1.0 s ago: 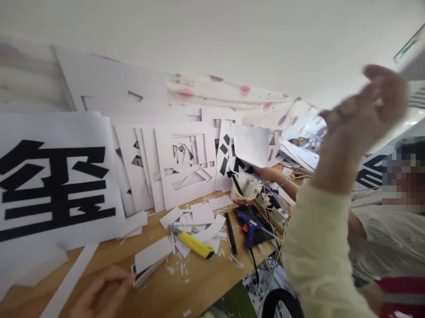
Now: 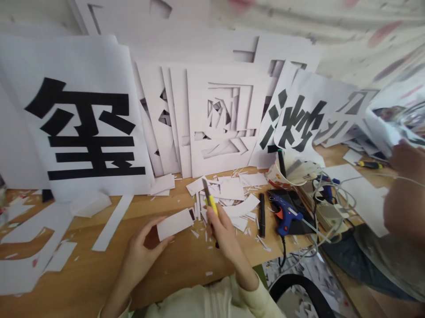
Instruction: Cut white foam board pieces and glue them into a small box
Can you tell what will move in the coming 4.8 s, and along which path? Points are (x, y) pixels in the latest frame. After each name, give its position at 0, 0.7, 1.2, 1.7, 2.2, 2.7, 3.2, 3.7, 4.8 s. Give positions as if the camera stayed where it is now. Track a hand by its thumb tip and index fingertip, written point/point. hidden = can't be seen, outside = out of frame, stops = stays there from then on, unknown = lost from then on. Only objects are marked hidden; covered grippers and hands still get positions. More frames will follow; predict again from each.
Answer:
yellow utility knife: (211, 208) (198, 213) (192, 211) (192, 212) (196, 215) (215, 237) (206, 261) (207, 246) (202, 198)
rectangular white foam board piece: (175, 224) (173, 223) (166, 222) (166, 222) (163, 229) (162, 242) (172, 252) (175, 245) (173, 220)
small open white foam box: (179, 226) (172, 227) (166, 226) (167, 225) (161, 222) stops
left hand: (168, 233)/(165, 220) (166, 234)/(162, 219) (159, 232)/(156, 218) (157, 233)/(155, 216) (153, 239)/(148, 215) (164, 244)/(177, 227) (203, 296)/(179, 246) (200, 253)/(179, 242) (143, 243)/(133, 225)
right hand: (209, 207)/(205, 215) (182, 215)/(185, 209) (175, 214)/(181, 208) (173, 226)/(179, 211) (173, 237)/(181, 219) (213, 244)/(203, 231) (200, 282)/(196, 254) (199, 261)/(198, 236) (182, 213)/(197, 211)

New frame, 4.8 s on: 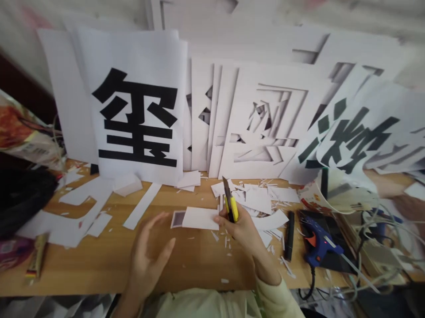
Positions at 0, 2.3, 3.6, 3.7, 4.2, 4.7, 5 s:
yellow utility knife: (231, 203) (261, 277) (252, 259) (251, 259) (250, 256) (256, 236) (244, 217)
rectangular white foam board piece: (201, 218) (233, 246) (229, 235) (230, 236) (229, 244) (219, 227) (209, 221)
left hand: (172, 234)/(164, 213) (261, 308)/(231, 229) (260, 272)/(234, 226) (259, 269)/(234, 228) (252, 260)/(234, 233) (205, 221)/(229, 215) (183, 234)/(173, 208)
right hand: (211, 214)/(224, 215) (263, 295)/(260, 288) (252, 273)/(247, 265) (250, 272)/(246, 264) (248, 267)/(244, 258) (233, 238)/(243, 244) (220, 223)/(235, 226)

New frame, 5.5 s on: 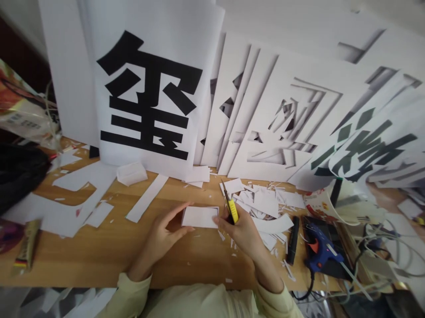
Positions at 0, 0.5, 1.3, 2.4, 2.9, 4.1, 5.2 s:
yellow utility knife: (232, 208) (234, 206) (234, 214) (260, 260) (294, 257) (232, 221) (246, 226)
rectangular white foam board piece: (201, 217) (202, 216) (203, 217) (222, 227) (234, 241) (213, 213) (219, 220)
small open white foam box: (198, 219) (201, 217) (201, 219) hidden (164, 215) stops
left hand: (193, 224)/(190, 202) (193, 224)/(191, 208) (193, 224)/(192, 207) (219, 227)/(210, 218) (243, 227)/(233, 215) (207, 217)/(218, 212) (214, 208)/(201, 203)
right hand: (214, 217)/(227, 219) (212, 220)/(221, 210) (211, 225)/(225, 225) (230, 250)/(246, 258) (287, 248)/(271, 250) (230, 224)/(225, 226) (236, 227)/(235, 231)

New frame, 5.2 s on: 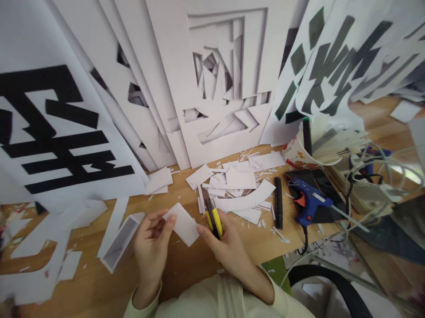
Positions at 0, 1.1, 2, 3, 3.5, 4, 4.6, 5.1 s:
yellow utility knife: (212, 217) (201, 222) (196, 236) (209, 224) (232, 215) (216, 216) (217, 208) (225, 221)
rectangular white foam board piece: (183, 223) (177, 230) (178, 229) (175, 242) (174, 223) (183, 229) (193, 219) (194, 224)
left hand: (173, 213)/(164, 212) (178, 232)/(183, 224) (165, 238)/(177, 224) (166, 243)/(178, 229) (175, 224)/(177, 224) (186, 227)/(175, 209) (183, 209)/(188, 210) (182, 204)/(187, 211)
right hand: (198, 225)/(203, 227) (195, 227)/(198, 220) (190, 246)/(195, 240) (205, 231)/(205, 226) (233, 209)/(221, 219) (196, 215)/(206, 219) (197, 210)/(204, 219) (201, 228)/(206, 227)

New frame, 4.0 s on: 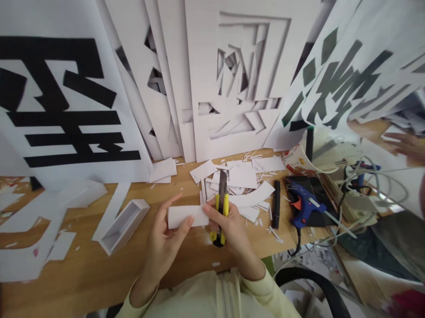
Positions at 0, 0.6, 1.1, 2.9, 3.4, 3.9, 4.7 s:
yellow utility knife: (221, 208) (220, 201) (224, 216) (245, 237) (254, 273) (221, 255) (192, 240)
rectangular white foam board piece: (188, 216) (197, 210) (195, 215) (208, 237) (209, 270) (174, 243) (166, 233)
left hand: (191, 215)/(180, 198) (187, 199)/(192, 201) (185, 195)/(190, 201) unknown
right hand: (203, 204)/(210, 210) (202, 200)/(206, 212) (201, 220)/(205, 220) (226, 227)/(230, 225) (235, 269)/(238, 257) unknown

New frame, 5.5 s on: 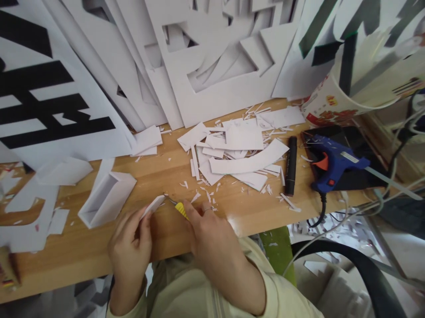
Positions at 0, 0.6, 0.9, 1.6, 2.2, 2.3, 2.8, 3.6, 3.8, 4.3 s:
yellow utility knife: (180, 208) (216, 205) (216, 231) (220, 219) (230, 190) (233, 189) (232, 195) (248, 203) (236, 202) (227, 208)
rectangular white foam board piece: (153, 208) (145, 222) outside (103, 195) (164, 201) (164, 202) (164, 205) (190, 204) (195, 207) (189, 212)
small open white foam box: (108, 200) (108, 200) (108, 200) (103, 207) (164, 207) (166, 206) (168, 205) (191, 206) (193, 207) (192, 198)
left hand: (148, 214)/(152, 210) (142, 224)/(137, 210) (5, 253)/(16, 249) (108, 200)/(96, 187) (154, 215)/(160, 202) (156, 215)/(157, 196) (156, 217)/(156, 196) (180, 218)/(181, 209) (186, 217)/(187, 209) (178, 225)/(178, 219)
right hand: (196, 223)/(182, 200) (199, 220)/(201, 205) (197, 241)/(200, 217) (204, 228)/(208, 209) (230, 198)/(236, 181) (231, 198)/(238, 180) (227, 200)/(234, 184) (231, 208)/(229, 190) (223, 207)/(221, 189) (203, 213)/(212, 193)

